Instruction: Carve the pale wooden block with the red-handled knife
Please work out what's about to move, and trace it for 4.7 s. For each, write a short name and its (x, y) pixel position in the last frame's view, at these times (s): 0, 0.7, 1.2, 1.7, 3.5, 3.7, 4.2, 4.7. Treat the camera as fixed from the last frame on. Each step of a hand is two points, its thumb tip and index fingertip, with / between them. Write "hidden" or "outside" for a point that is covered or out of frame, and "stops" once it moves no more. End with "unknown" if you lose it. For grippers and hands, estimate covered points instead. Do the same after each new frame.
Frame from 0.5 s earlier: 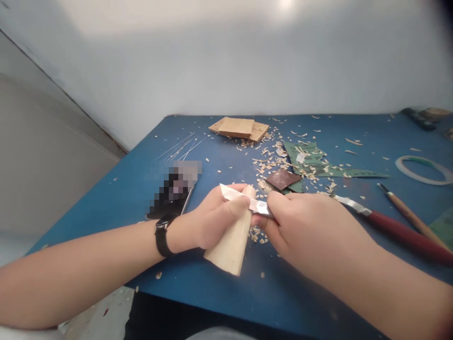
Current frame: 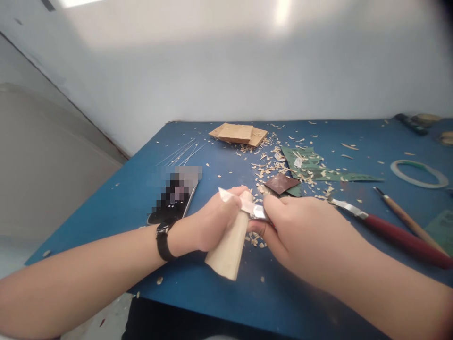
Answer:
pale wooden block: (231, 243) (235, 237) (229, 239) (235, 244) (244, 245) (242, 239) (238, 240) (237, 232)
red-handled knife with a wide blade: (255, 211) (258, 206) (258, 206) (256, 224) (256, 223) (256, 218) (252, 223) (254, 219)
left hand: (246, 192)/(245, 214) (252, 196)/(248, 210) (237, 185)/(247, 214) (247, 219)/(257, 205) (266, 222)/(256, 216) (262, 212)/(251, 216) (254, 211)/(251, 213) (256, 194)/(247, 204)
right hand: (254, 219)/(267, 224) (260, 216)/(270, 223) (250, 216)/(266, 221) (258, 234)/(264, 243) (281, 241)/(271, 240) (276, 233)/(268, 231) (259, 237)/(263, 240) unknown

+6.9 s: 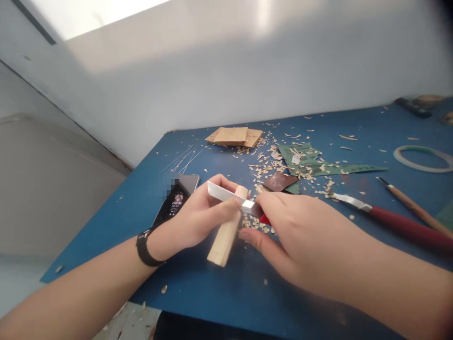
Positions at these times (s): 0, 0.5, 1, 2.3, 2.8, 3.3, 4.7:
pale wooden block: (228, 229) (227, 231) (229, 234) (233, 228) (231, 231) hidden (229, 251)
red-handled knife with a wide blade: (248, 206) (247, 217) (250, 221) (254, 210) (258, 207) (251, 223) (252, 214)
left hand: (244, 200)/(235, 199) (240, 208)/(241, 203) (235, 209)/(249, 201) (241, 191)/(241, 201) (238, 183)/(239, 199) unknown
right hand: (246, 228)/(260, 228) (240, 235)/(254, 235) (238, 240)/(259, 242) (242, 226)/(267, 233) (237, 231)/(275, 241) (227, 258)/(256, 237) (222, 260)/(262, 232)

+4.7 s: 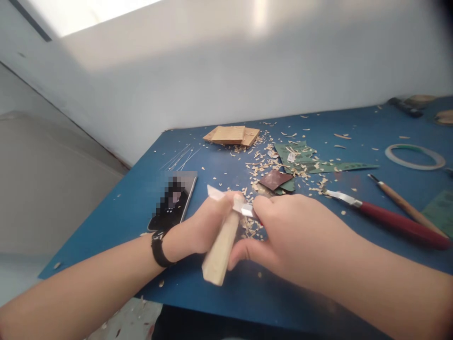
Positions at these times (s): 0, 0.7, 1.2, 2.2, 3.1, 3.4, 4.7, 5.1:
pale wooden block: (223, 245) (224, 245) (222, 246) (217, 248) (214, 247) (218, 247) (224, 239) (216, 238)
right hand: (216, 254)/(256, 228) (233, 241)/(264, 225) (223, 245)/(264, 230) (216, 251)/(255, 234) (223, 235)/(249, 227) (229, 229)/(254, 229) unknown

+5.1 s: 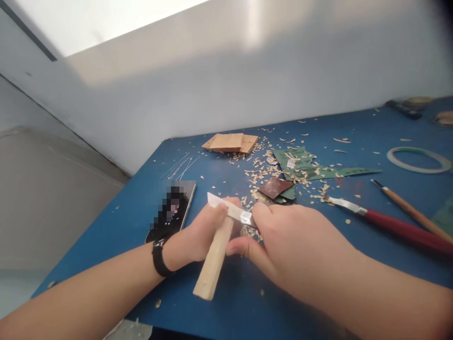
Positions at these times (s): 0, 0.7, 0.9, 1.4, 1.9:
left hand: (226, 199)/(240, 223) (226, 211)/(244, 230) (233, 212)/(243, 232) (242, 202)/(241, 225) (232, 188)/(236, 227)
right hand: (233, 238)/(256, 236) (232, 240)/(252, 240) (236, 238)/(247, 233) (243, 228)/(265, 239) (243, 231)/(268, 243)

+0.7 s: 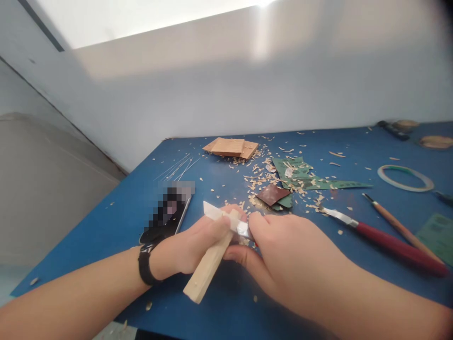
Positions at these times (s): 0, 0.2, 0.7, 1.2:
red-handled knife with a wide blade: (242, 229) (244, 230) (248, 222) (251, 220)
left hand: (227, 214)/(242, 235) (235, 216)/(240, 236) (243, 207)/(239, 229) (233, 192)/(234, 232)
right hand: (229, 244)/(247, 245) (233, 242)/(243, 238) (240, 233)/(261, 244) (240, 236)/(263, 249)

